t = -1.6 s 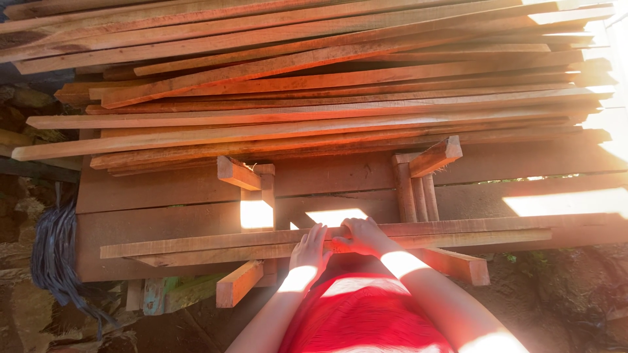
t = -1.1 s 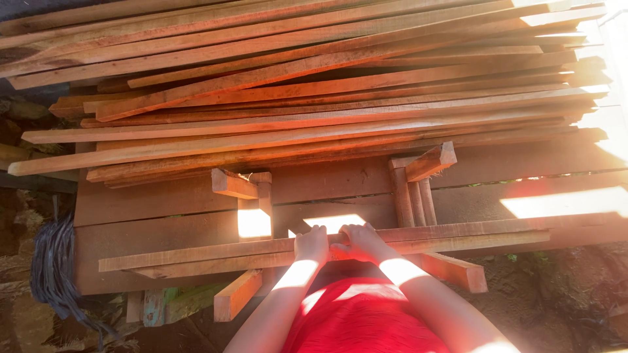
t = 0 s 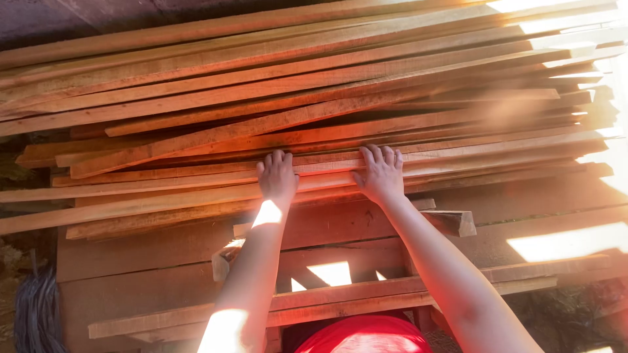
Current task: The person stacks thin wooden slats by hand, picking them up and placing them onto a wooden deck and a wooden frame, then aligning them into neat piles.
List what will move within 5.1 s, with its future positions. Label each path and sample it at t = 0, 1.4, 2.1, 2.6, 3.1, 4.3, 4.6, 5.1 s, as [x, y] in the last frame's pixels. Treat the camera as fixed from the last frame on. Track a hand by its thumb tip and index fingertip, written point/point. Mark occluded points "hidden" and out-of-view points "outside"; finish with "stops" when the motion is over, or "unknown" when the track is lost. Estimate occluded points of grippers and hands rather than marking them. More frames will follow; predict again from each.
smooth orange wooden slat: [324, 158] [327, 308] [347, 260] [355, 260] [354, 279] [356, 284] stops
left hand: [295, 176]/[288, 159] [300, 318]/[297, 298] [304, 269]/[301, 259] [337, 330]/[336, 306] [328, 321]/[331, 298] [333, 321]/[333, 299] [335, 325]/[335, 303] [336, 325]/[335, 303]
right hand: [354, 176]/[364, 147] [383, 310]/[383, 287] [368, 264]/[371, 251] [345, 278]/[351, 250] [351, 293]/[354, 272] [346, 290]/[356, 276] [346, 286]/[350, 273] [343, 294]/[351, 276]

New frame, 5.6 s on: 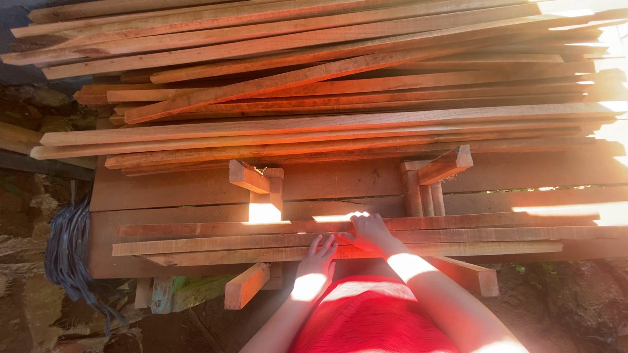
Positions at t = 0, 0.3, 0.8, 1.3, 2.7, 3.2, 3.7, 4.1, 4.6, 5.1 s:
wide reddish wooden slat: [359, 63] [359, 63] [359, 63] [359, 63] [359, 63] [359, 63] [359, 63] [359, 63] [360, 60] [352, 42]
left hand: [334, 265]/[334, 244] [334, 265]/[334, 244] [334, 265]/[334, 244] [333, 265]/[333, 245] [332, 264]/[334, 243] [333, 264]/[333, 243] [338, 259]/[331, 227] [341, 184]/[334, 174] [321, 96]/[306, 67] [313, 64]/[306, 44]
right hand: [341, 236]/[353, 222] [340, 236]/[354, 225] [340, 235]/[353, 222] [340, 232]/[350, 220] [337, 233]/[347, 218] [336, 233]/[349, 217] [337, 233]/[349, 218] [343, 159]/[348, 152] [382, 77]/[394, 49] [389, 77]/[402, 59]

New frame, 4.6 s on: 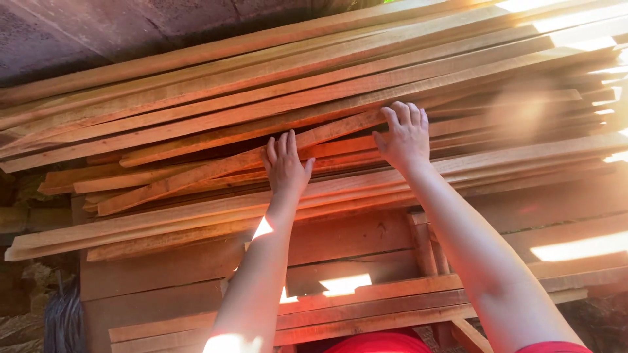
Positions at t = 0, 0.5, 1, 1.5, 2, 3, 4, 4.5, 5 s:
shorter brown wooden slat: [339, 106] [339, 106] [339, 106] [333, 101] [336, 110] [353, 295] [360, 266] [362, 280] [362, 280]
wide reddish wooden slat: [348, 125] [337, 107] [328, 98] [326, 94] [326, 83] [326, 107] stops
left hand: [310, 158]/[290, 131] [297, 127]/[287, 108] [291, 112]/[266, 89] [294, 132]/[280, 113] [285, 130]/[278, 116] [324, 322]/[306, 293] [348, 332]/[334, 297] [338, 339]/[331, 310] [337, 339]/[331, 308]
right hand: [374, 134]/[384, 104] [381, 132]/[393, 112] [371, 122]/[388, 104] [374, 96]/[378, 73] [359, 91]/[363, 64] [408, 302]/[422, 274] [365, 280]/[356, 261] [362, 290]/[358, 275] [352, 293]/[357, 277]

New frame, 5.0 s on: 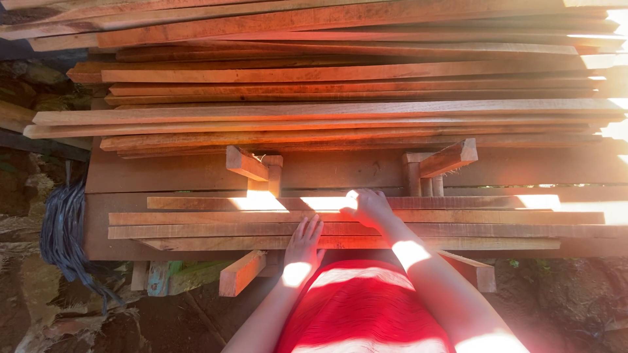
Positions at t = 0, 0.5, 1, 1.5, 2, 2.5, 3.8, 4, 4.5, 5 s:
right hand: [342, 209]/[349, 199] [343, 202]/[348, 189] [339, 213]/[342, 197] [340, 212]/[344, 197] [340, 212]/[344, 196] [343, 213]/[346, 197] [334, 211]/[336, 197] [334, 213]/[337, 198] [342, 223]/[354, 206] [343, 216]/[352, 196]

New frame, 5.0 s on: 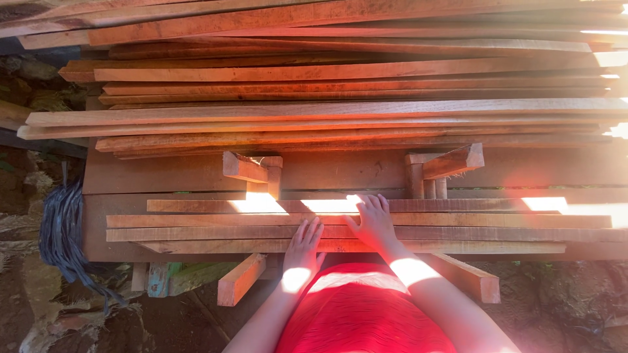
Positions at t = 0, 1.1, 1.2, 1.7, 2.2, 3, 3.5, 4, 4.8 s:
wooden slat with pointed end: [350, 245] [350, 245] [350, 245] [350, 245] [350, 245] [350, 245] [355, 244] [356, 244] [357, 223]
long saw-marked wooden slat: [364, 232] [364, 232] [364, 232] [364, 232] [364, 232] [368, 230] [371, 221] [369, 210] [370, 209]
smooth orange wooden slat: [358, 220] [358, 220] [358, 220] [358, 216] [358, 206] [365, 197] stops
shorter brown wooden slat: [356, 205] [355, 194] [357, 190] [360, 185] stops
left hand: [325, 253]/[322, 224] [323, 253]/[320, 223] [324, 253]/[321, 223] [323, 253]/[320, 223] [323, 253]/[321, 223] [323, 253]/[325, 231] [320, 254]/[323, 237] [320, 251]/[319, 230] [315, 235]/[316, 216]
right hand: [343, 219]/[353, 198] [343, 201]/[344, 186] [343, 197]/[343, 182] [342, 213]/[346, 205] [345, 216]/[346, 201] [337, 232]/[343, 220] [344, 227]/[346, 204] [341, 238]/[349, 210] [360, 235]/[360, 216]

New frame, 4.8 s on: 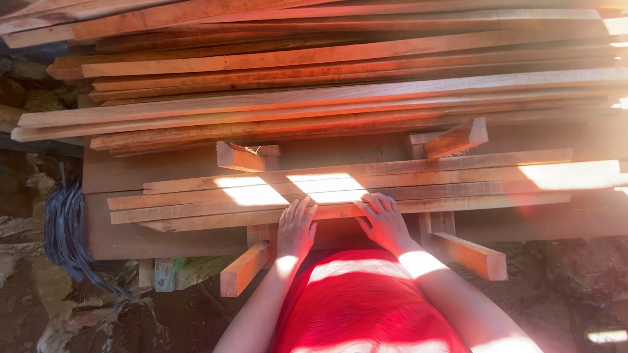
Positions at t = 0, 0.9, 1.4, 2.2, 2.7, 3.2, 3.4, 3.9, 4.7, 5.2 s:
wooden slat with pointed end: [355, 210] [349, 227] [351, 226] [349, 225] [352, 229] stops
long saw-marked wooden slat: [367, 195] [367, 195] [367, 195] [367, 195] [365, 197] [368, 215] stops
left hand: [315, 225]/[314, 206] [320, 236]/[313, 220] [322, 233]/[315, 220] [323, 233]/[318, 218] [317, 214]/[311, 199] [316, 226]/[309, 211] [318, 241]/[314, 223] [316, 241]/[314, 230] stops
right hand: [359, 222]/[357, 203] [351, 234]/[362, 215] [353, 233]/[364, 214] [350, 234]/[359, 216] [360, 206]/[369, 191] [361, 216]/[370, 205] [352, 217]/[362, 206] [347, 224]/[360, 214] [341, 224]/[348, 212] [342, 223]/[350, 211]

